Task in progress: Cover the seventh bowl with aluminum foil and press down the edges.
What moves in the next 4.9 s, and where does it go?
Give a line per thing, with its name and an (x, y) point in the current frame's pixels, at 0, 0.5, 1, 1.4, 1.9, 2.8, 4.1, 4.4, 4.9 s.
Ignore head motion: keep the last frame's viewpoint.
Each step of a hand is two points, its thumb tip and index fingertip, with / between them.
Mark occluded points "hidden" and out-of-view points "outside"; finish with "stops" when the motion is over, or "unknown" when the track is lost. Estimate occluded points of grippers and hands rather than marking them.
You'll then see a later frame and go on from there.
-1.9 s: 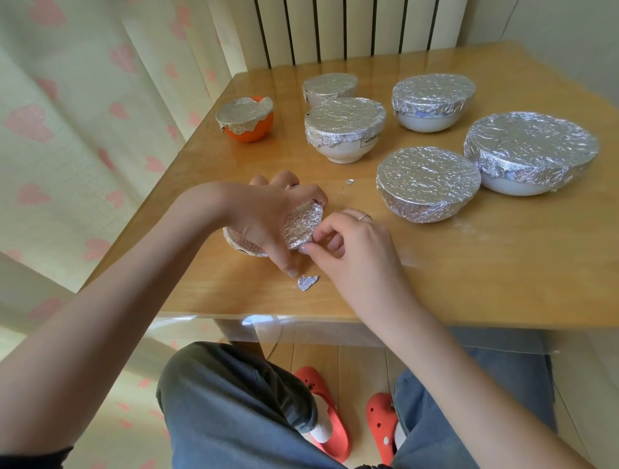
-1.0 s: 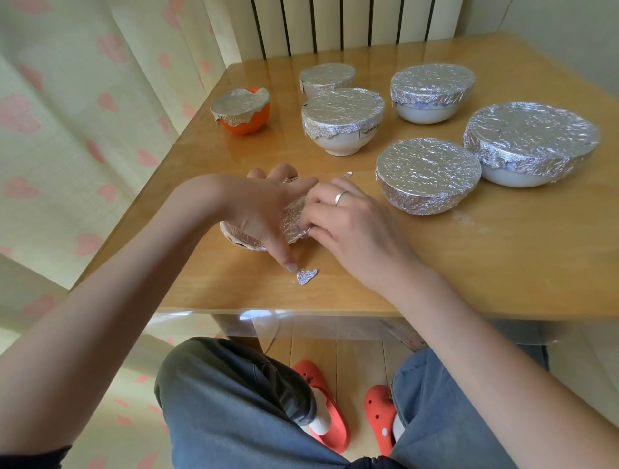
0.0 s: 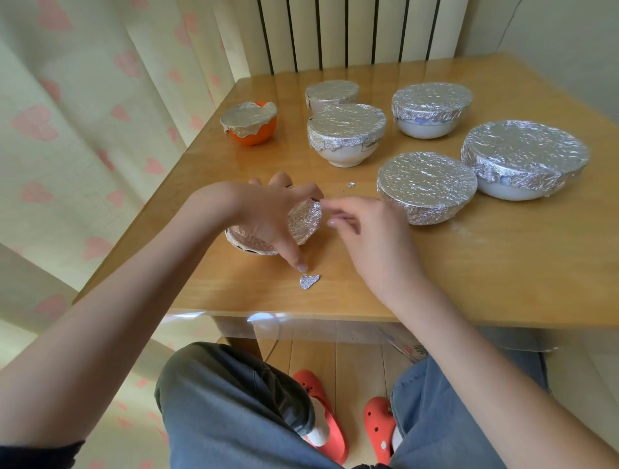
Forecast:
small white bowl covered with foil: (277, 227) (277, 228) (276, 227) (265, 219) (259, 218) (263, 219) (262, 221) (263, 220) (267, 222)
left hand: (306, 272)/(323, 203) (307, 268)/(320, 201) (307, 272)/(321, 202) (287, 262)/(312, 199) (270, 263)/(303, 199) (269, 267)/(304, 196) (263, 276)/(311, 184) (266, 275)/(311, 190) (267, 274)/(305, 168)
right hand: (334, 220)/(321, 204) (316, 255)/(318, 209) (304, 239)/(314, 224) (291, 215)/(302, 211) (280, 212)/(293, 203) (266, 226)/(297, 220) (284, 193)/(312, 178) (290, 192)/(304, 177) (299, 192)/(295, 191)

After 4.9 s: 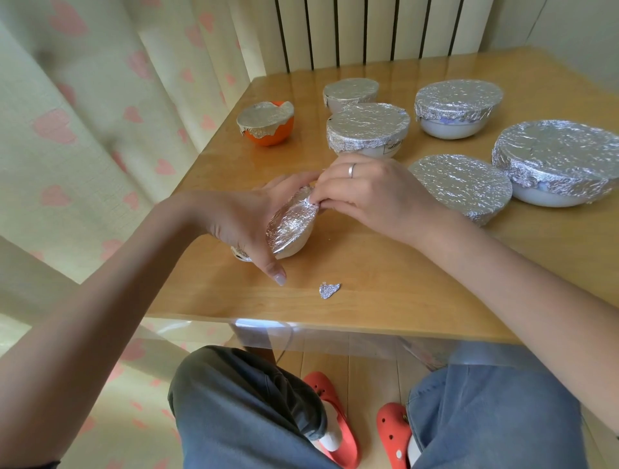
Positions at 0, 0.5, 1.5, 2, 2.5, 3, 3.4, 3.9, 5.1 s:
small white bowl covered with foil: (285, 227) (294, 228) (293, 229) (291, 230) (304, 234) (293, 236) (299, 229) (298, 230) (291, 229)
left hand: (285, 283)/(325, 172) (298, 290)/(344, 191) (254, 177)/(275, 186) (250, 170)/(269, 170) (312, 273)/(353, 206) (310, 272)/(347, 208) (314, 280)/(330, 169) (314, 277)/(315, 172) (220, 187)/(257, 189)
right hand: (319, 197)/(315, 196) (348, 212)/(328, 208) (311, 189)/(286, 190) (345, 195)/(330, 181) (361, 239)/(326, 230) (337, 238)/(289, 220) (395, 220)/(345, 196) (360, 222)/(311, 189) (311, 174)/(293, 175)

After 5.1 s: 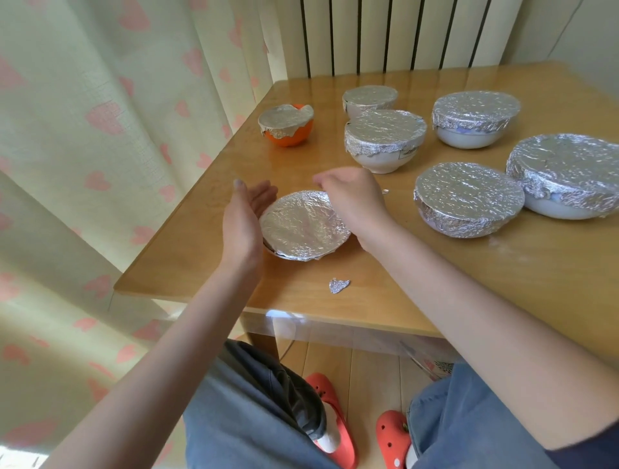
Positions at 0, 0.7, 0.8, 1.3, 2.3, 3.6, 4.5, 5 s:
small white bowl covered with foil: (305, 225) (307, 226) (306, 226) (314, 228) (310, 232) (299, 224) (305, 167) (306, 167)
left hand: (240, 182)/(275, 186) (248, 188)/(276, 190) (254, 172)/(259, 169) (303, 274)/(362, 212) (320, 275)/(363, 229) (244, 187)/(268, 196) (258, 131)/(293, 147) (260, 124)/(283, 134)
right hand: (327, 174)/(310, 174) (330, 177)/(320, 193) (353, 179)/(343, 189) (386, 252)/(374, 239) (341, 273)/(342, 259) (338, 216)/(325, 220) (338, 160)/(328, 158) (315, 179)/(330, 184)

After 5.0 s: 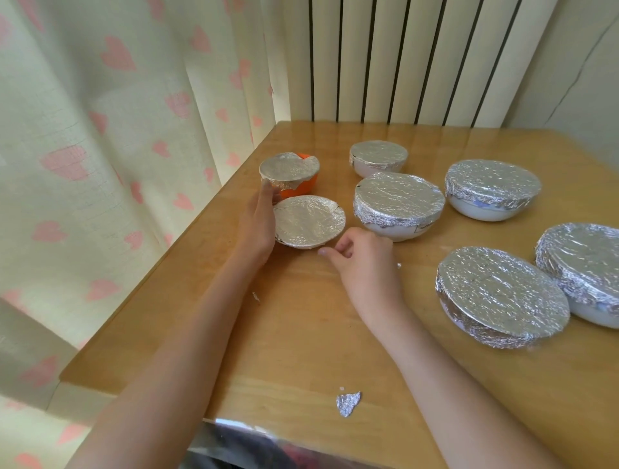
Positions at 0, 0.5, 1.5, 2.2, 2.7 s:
left hand: (262, 179)/(286, 189) (287, 183)/(304, 188) (286, 184)/(300, 187) (272, 176)/(290, 174) (247, 184)/(284, 196)
right hand: (320, 247)/(336, 253) (317, 244)/(338, 240) (307, 241)/(329, 249) (322, 257)/(334, 257) (327, 273)/(317, 249)

